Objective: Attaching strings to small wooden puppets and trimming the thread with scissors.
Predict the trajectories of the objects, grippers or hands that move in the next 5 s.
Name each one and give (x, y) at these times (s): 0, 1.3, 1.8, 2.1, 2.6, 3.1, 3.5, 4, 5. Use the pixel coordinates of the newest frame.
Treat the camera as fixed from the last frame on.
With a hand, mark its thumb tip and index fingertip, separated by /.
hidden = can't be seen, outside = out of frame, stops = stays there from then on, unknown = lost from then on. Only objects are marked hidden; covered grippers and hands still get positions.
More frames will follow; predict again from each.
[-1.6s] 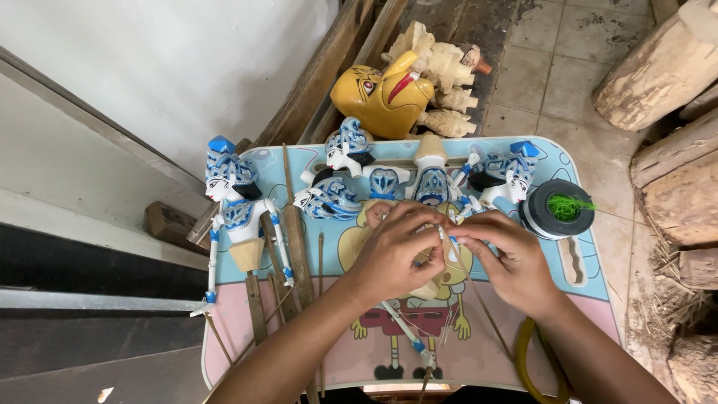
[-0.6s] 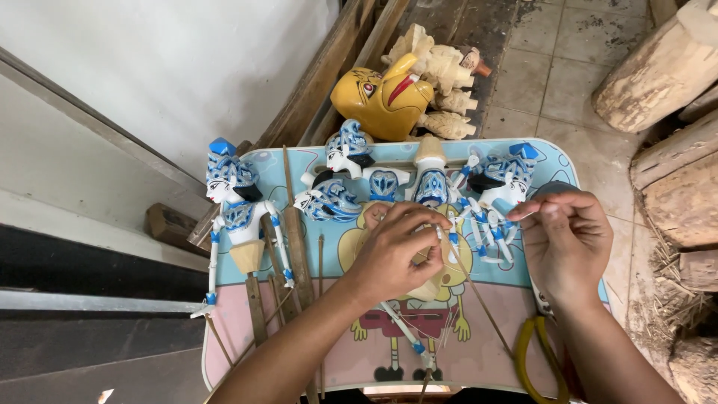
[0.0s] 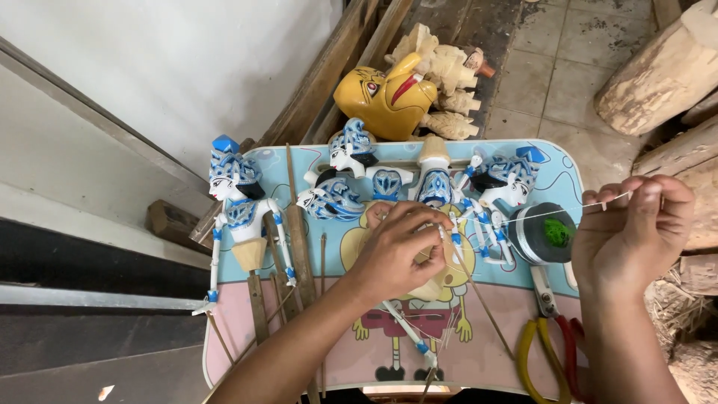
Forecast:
dark thread spool with green center: (544, 233) (524, 243) (530, 240) (535, 231) (517, 245) (538, 250) stops
white and blue puppet forearm with thin rod: (457, 244) (455, 243) (456, 243) (455, 242) (454, 242) (453, 241) (455, 241) (455, 241) (440, 227)
white string: (538, 215) (472, 236) (491, 220) (506, 213) (554, 210) (537, 224) (494, 227) (491, 212) (444, 233)
right hand: (648, 185)/(653, 186) (493, 268)/(490, 224) (530, 219)/(529, 214) (570, 200)/(569, 199) (695, 182)/(665, 219) (632, 178)/(630, 178) (488, 256)/(495, 227) (530, 216)/(531, 216) (445, 242)/(442, 220)

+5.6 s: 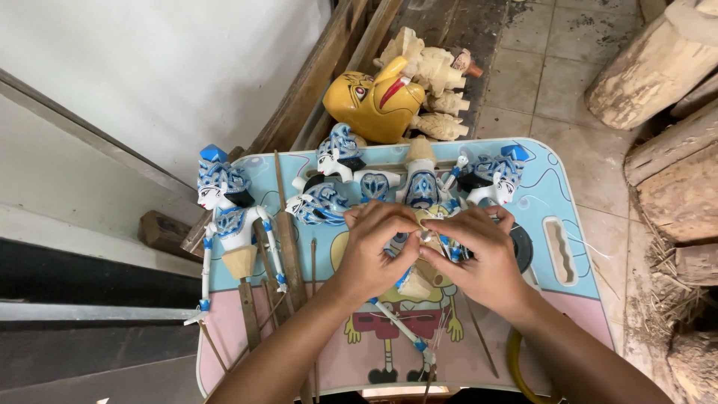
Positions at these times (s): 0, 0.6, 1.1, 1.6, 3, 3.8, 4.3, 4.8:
white and blue puppet forearm with thin rod: (424, 232) (407, 228) (414, 221) (413, 220) (416, 222) (411, 226) (429, 232) (444, 256)
white string: (427, 233) (398, 223) (392, 215) (392, 226) (412, 218) (383, 209) (432, 235) (430, 243)
left hand: (418, 229)/(420, 240) (372, 203)/(379, 209) (331, 188)/(331, 196) (324, 189)/(328, 189) (384, 208)/(388, 211) (334, 192)/(336, 194) (416, 254)/(436, 218) (426, 246)/(426, 234)
right hand: (425, 243)/(424, 224) (430, 236)/(426, 227) (428, 237)/(433, 226) (431, 237)/(433, 225) (435, 236)/(434, 222) (431, 239)/(430, 223) (432, 241)/(431, 225) (430, 259)/(425, 231)

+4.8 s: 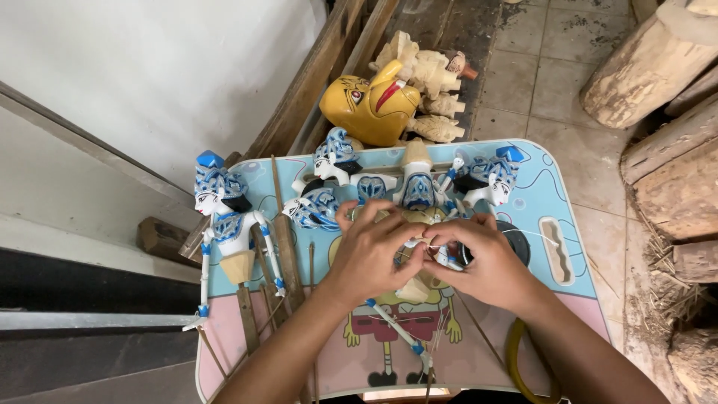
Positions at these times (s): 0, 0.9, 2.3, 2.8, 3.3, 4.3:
scissors with yellow and red handles: (521, 348) (521, 348) (521, 348) (521, 348) (521, 348) (526, 327)
blue and white puppet torso with jointed arm: (405, 281) (405, 279) (394, 271) (392, 271) (391, 272) (393, 279)
white string: (427, 245) (433, 253) (429, 242) (452, 234) (429, 239) (427, 248)
left hand: (423, 247)/(423, 236) (426, 259)/(425, 256) (398, 257)/(393, 258) (400, 255)/(399, 257) (403, 256)/(401, 258) (405, 253)/(405, 256)
right hand: (427, 261)/(421, 232) (442, 259)/(426, 236) (503, 246)/(470, 203) (506, 234)/(494, 219) (532, 321)/(555, 311) (530, 339)/(563, 317)

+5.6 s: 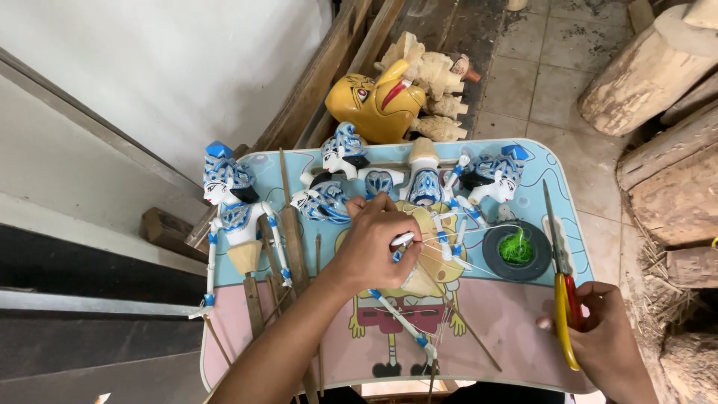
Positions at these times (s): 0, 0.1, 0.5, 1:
white string: (438, 245) (439, 244) (446, 236) (452, 236)
right hand: (538, 317)/(578, 296) (543, 318)/(576, 294) (543, 333)/(580, 305) (533, 338)/(583, 299)

